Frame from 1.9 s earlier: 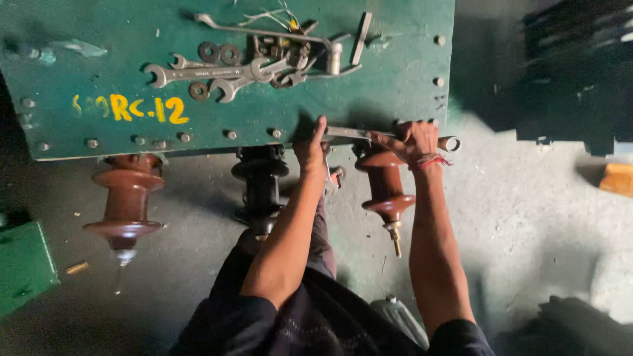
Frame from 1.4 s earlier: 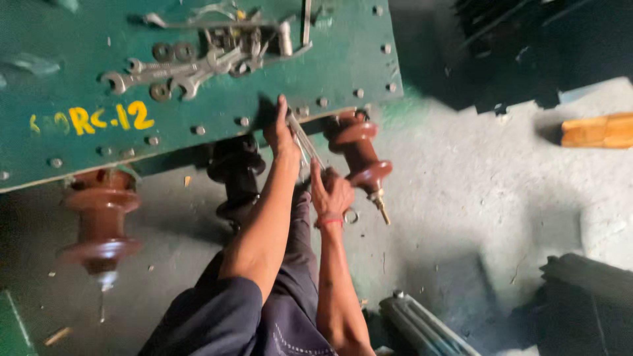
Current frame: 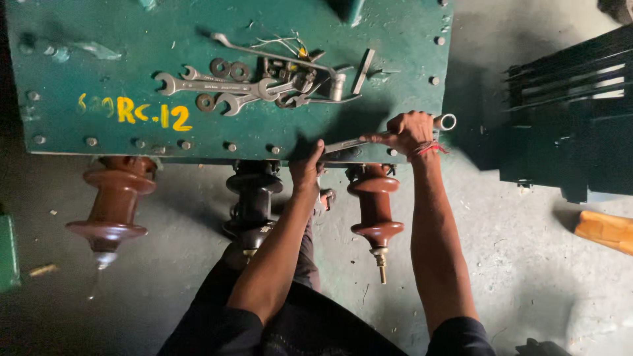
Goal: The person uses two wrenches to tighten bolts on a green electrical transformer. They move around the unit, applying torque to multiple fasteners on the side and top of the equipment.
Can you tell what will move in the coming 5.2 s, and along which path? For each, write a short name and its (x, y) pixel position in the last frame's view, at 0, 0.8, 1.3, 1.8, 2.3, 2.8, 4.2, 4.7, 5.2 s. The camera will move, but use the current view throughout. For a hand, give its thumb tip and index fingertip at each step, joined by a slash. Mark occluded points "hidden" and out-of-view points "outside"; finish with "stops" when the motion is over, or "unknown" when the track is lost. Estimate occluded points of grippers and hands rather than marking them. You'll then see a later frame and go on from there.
long silver ring wrench: (381, 137) (342, 208) (383, 160) (379, 175) (351, 214) (378, 141) hidden (363, 196) (382, 153)
silver open-end wrench: (318, 184) (324, 194) (319, 192) (316, 191) (318, 194) (315, 187) (317, 200) (321, 182) (316, 185)
left hand: (320, 144)/(315, 147) (328, 133)/(324, 147) (323, 152)/(318, 155) (316, 149)/(313, 154) (320, 144)/(321, 161) (312, 148)/(312, 162) (319, 140)/(321, 153) (320, 145)/(324, 158) (319, 156)/(316, 162)
right hand: (366, 143)/(398, 142) (343, 203)/(348, 215) (372, 163)/(402, 164) (364, 174)/(391, 184) (346, 206)/(351, 219) (364, 147)/(396, 146) unknown

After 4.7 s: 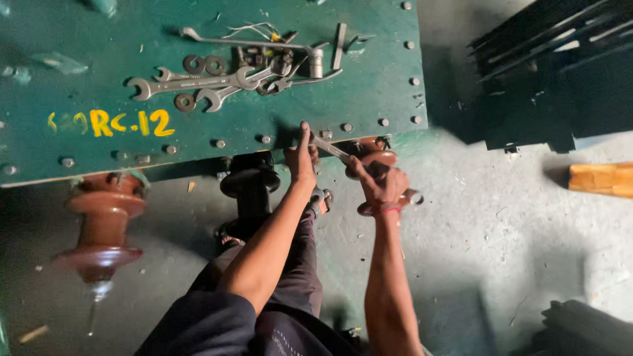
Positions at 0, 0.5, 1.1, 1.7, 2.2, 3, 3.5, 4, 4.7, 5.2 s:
long silver ring wrench: (360, 167) (370, 120) (360, 100) (361, 113) (370, 110) (232, 115) (237, 107) (237, 106) (255, 103) (327, 101)
silver open-end wrench: (314, 163) (309, 166) (304, 170) (305, 170) (304, 173) (312, 153) (290, 151) (300, 155) (312, 160) (307, 164)
left hand: (304, 123)/(311, 138) (305, 136)/(304, 145) (296, 115)/(298, 129) (298, 121)/(296, 141) (300, 149)/(301, 152) (282, 135)/(286, 126) (284, 149)/(287, 142) (285, 138)/(287, 135) (278, 135)/(282, 135) (273, 141)/(282, 144)
right hand: (353, 158)/(371, 166) (349, 128)/(380, 121) (335, 107)/(367, 101) (341, 117)/(372, 114) (356, 114)/(381, 107) (221, 122)/(249, 117) (229, 118)/(261, 118) (228, 117)/(261, 117) (256, 100)/(278, 112) (312, 110)/(337, 97)

